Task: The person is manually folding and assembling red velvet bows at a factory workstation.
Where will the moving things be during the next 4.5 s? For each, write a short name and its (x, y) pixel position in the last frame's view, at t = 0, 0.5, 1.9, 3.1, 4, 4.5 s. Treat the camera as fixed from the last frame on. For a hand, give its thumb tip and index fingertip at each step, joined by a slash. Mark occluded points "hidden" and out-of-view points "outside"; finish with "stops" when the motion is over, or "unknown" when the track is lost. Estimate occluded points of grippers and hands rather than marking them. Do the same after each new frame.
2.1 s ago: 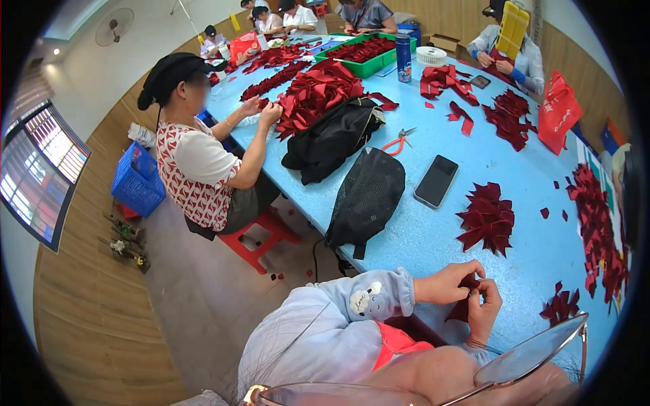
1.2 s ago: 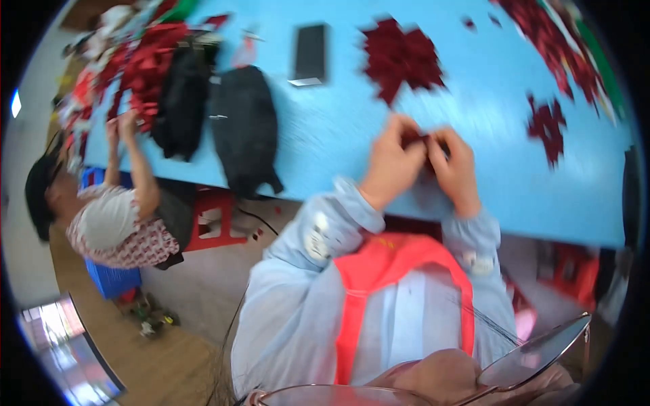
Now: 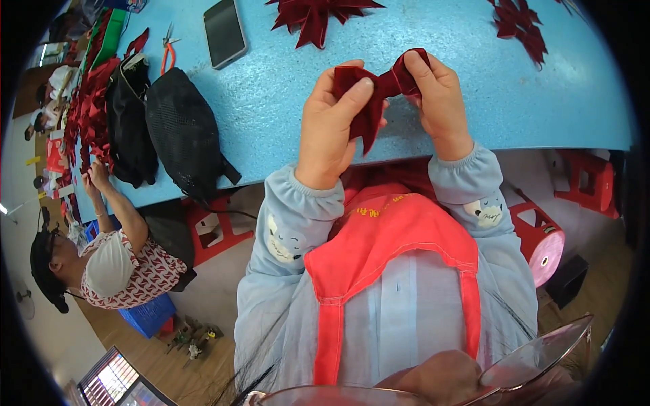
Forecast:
dark red velvet bow: (385, 85) (414, 116) (451, 134) (438, 95) (422, 79) (417, 86)
left hand: (369, 80)/(366, 66) (399, 98)/(400, 95) (454, 127)/(449, 112) (423, 108)/(419, 84) (398, 81)/(400, 68) (399, 85)/(391, 67)
right hand: (408, 57)/(395, 61) (432, 83)/(411, 75) (467, 105)/(461, 92) (456, 68)/(458, 64) (433, 57)/(421, 64) (434, 63)/(425, 61)

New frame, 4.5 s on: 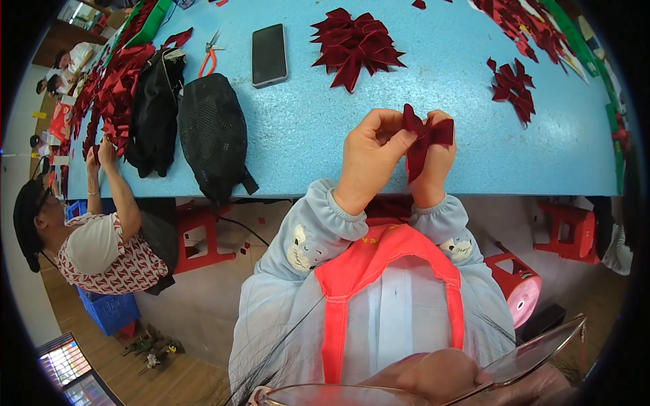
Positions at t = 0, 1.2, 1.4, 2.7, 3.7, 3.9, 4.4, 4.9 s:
dark red velvet bow: (425, 135) (419, 135) (417, 132) (413, 146) (423, 145) (424, 148) (425, 148) (422, 152)
left hand: (413, 132)/(408, 118) (392, 138)/(398, 126) (390, 135)/(394, 126) (403, 137)/(410, 132) (409, 131)/(420, 129) (411, 133)/(424, 134) (413, 130)/(424, 139) (410, 133)/(420, 144)
right hand: (439, 119)/(433, 116) (444, 125)/(447, 119) (441, 120)/(444, 113) (433, 141)/(438, 126) (439, 135)/(433, 130) (438, 134)/(430, 132) (444, 130)/(436, 132) (440, 131)/(436, 134)

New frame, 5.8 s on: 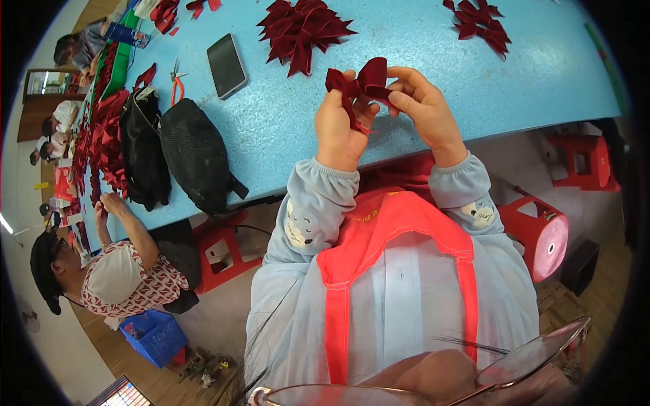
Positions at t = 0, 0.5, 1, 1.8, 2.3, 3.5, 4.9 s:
dark red velvet bow: (354, 89) (397, 104) (389, 97) (392, 102) (402, 92) (401, 93) (380, 95)
left hand: (342, 83)/(354, 76) (376, 101)/(382, 84) (373, 95)/(373, 81) (375, 94)/(380, 77) (380, 87)/(378, 78) (400, 94)/(391, 88) (390, 104)/(377, 78)
right hand: (394, 98)/(384, 74) (415, 91)/(408, 71) (410, 85)/(425, 58) (404, 93)/(396, 83) (416, 69)/(408, 58) (408, 85)/(407, 77) (404, 103)/(402, 101)

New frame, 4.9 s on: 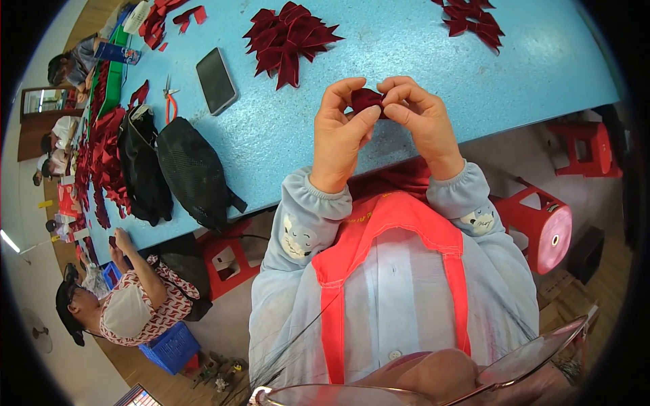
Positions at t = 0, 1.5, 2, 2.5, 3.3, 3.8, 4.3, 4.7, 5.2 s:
dark red velvet bow: (368, 101) (402, 93) (386, 89) (394, 74) (394, 95) (393, 86) (388, 94) (396, 97) (391, 99)
left hand: (378, 110)/(364, 84) (377, 95)/(377, 78) (417, 101)/(406, 75) (407, 99)/(399, 98) (399, 126)/(398, 118) (385, 124)/(379, 119) (387, 120)/(380, 118) (393, 115)/(394, 114) (387, 121)/(397, 128)
right hand: (392, 107)/(391, 105) (426, 78)/(427, 73) (420, 76)/(424, 73) (431, 78)/(435, 75) (409, 90)/(400, 87) (404, 85)/(397, 82) (396, 96)/(389, 88) (405, 98)/(398, 90) (397, 101)/(388, 101)

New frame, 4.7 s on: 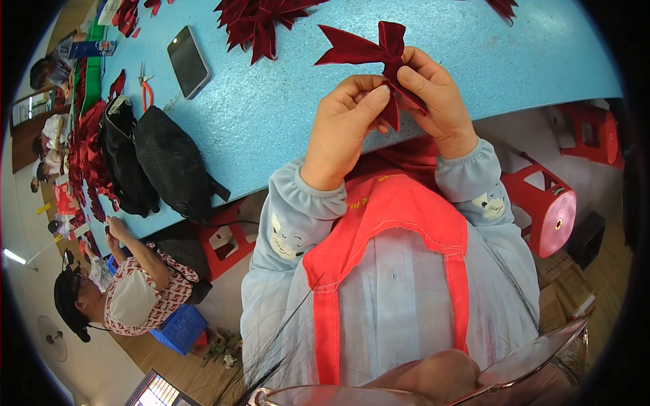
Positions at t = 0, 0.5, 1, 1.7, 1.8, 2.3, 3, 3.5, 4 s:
dark red velvet bow: (391, 67) (384, 70) (384, 68) (400, 71) (392, 67) (393, 63) (380, 75) (378, 83) (390, 93)
left hand: (387, 90)/(389, 87) (380, 97)/(393, 105) (377, 101)/(382, 98) (368, 117)/(381, 130) (345, 125)/(351, 134) (354, 69)/(349, 66) (372, 73)/(370, 72) (365, 69)/(370, 74) (376, 79)/(382, 75)
right hand: (402, 69)/(394, 59) (392, 72)/(381, 72) (392, 55)/(379, 62) (401, 60)/(396, 62) (414, 56)/(412, 52) (420, 74)/(418, 59) (399, 67)/(396, 55) (393, 71)/(391, 62) (395, 78)/(394, 67)

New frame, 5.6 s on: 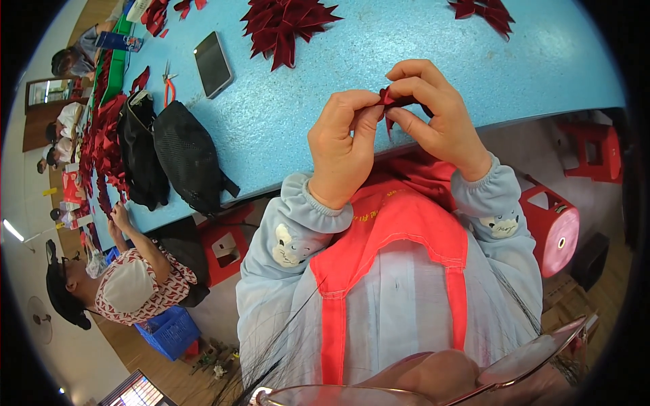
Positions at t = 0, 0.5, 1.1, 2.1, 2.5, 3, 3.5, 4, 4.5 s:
dark red velvet bow: (388, 99) (396, 106) (383, 105) (392, 106) (389, 107) (385, 104) (382, 104) (380, 88) (377, 96)
left hand: (374, 110)/(371, 98) (379, 106)/(379, 92) (368, 100)/(368, 91) (380, 111)/(379, 112) (378, 109)/(376, 113) (382, 114)/(374, 116) (365, 99)/(368, 89) (351, 92)/(361, 89) (365, 92)/(370, 91)
right hand: (401, 104)/(397, 92) (398, 95)/(393, 88) (398, 90)/(389, 90) (395, 96)/(384, 94) (397, 100)/(391, 100) (395, 105)/(386, 100) (394, 112)/(385, 85) (413, 82)/(396, 64) (418, 85)/(409, 69)

